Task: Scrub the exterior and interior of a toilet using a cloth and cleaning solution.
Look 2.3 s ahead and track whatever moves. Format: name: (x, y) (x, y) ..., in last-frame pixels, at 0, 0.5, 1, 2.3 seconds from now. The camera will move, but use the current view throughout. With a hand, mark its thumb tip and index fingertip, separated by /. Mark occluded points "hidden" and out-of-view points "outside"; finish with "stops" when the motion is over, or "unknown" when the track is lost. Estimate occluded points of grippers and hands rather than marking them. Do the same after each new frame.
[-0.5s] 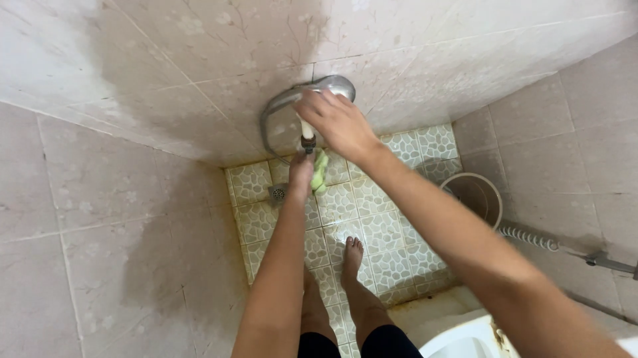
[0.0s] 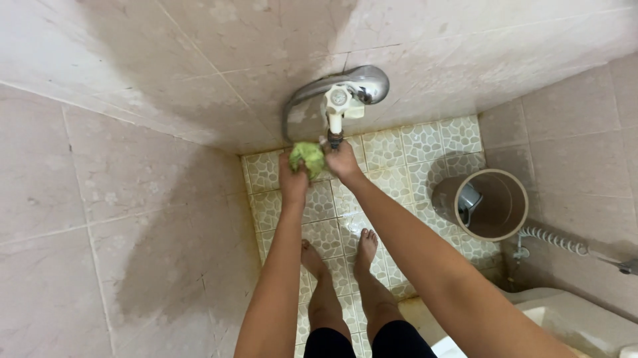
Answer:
green cloth: (307, 158) (325, 168) (344, 177) (350, 153)
left hand: (304, 162)/(297, 149) (311, 159)/(326, 161) (328, 163)/(325, 155) (344, 140)/(347, 135)
right hand: (324, 143)/(322, 144) (332, 167)/(325, 159) (355, 153)/(350, 148) (356, 132)/(342, 138)

